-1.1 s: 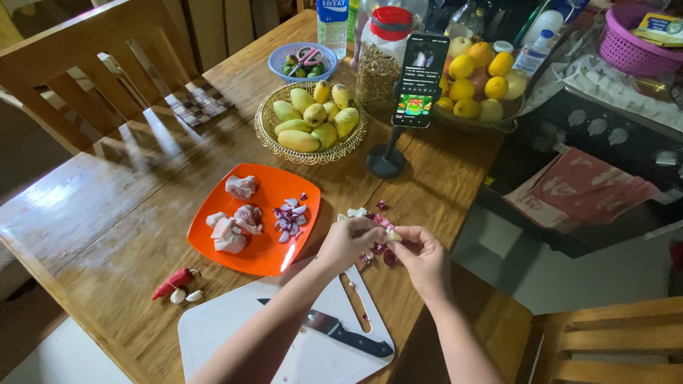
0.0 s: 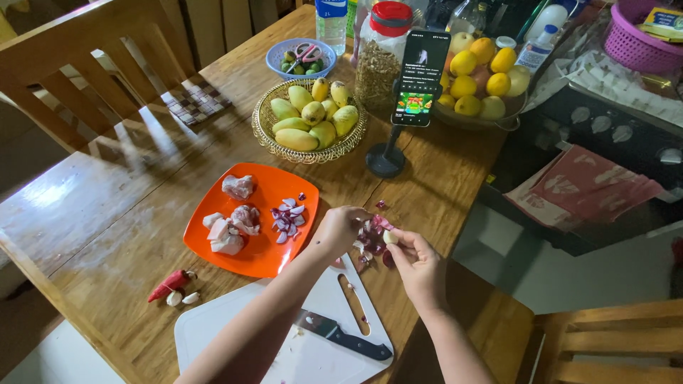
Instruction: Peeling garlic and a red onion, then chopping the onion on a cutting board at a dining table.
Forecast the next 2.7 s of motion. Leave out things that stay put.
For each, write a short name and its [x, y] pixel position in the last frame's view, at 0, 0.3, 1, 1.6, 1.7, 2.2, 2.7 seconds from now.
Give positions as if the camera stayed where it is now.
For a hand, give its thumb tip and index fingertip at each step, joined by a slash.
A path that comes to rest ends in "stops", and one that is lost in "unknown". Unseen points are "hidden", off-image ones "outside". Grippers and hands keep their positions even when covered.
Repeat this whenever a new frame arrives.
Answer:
peeled garlic clove: [390, 238] [388, 236] [383, 244] [332, 335] [319, 360] [282, 333] [289, 313]
left hand: [358, 223]/[368, 214] [377, 234]/[375, 225] [376, 227]/[380, 237] [319, 225]/[314, 232] [278, 240]/[284, 224] [252, 379]/[254, 362] [248, 351]/[250, 347]
right hand: [390, 246]/[391, 232] [389, 244]/[393, 229] [386, 251]/[389, 231] [336, 337]/[338, 333] [321, 364]/[322, 358] [287, 344]/[291, 340] [291, 344]/[285, 338]

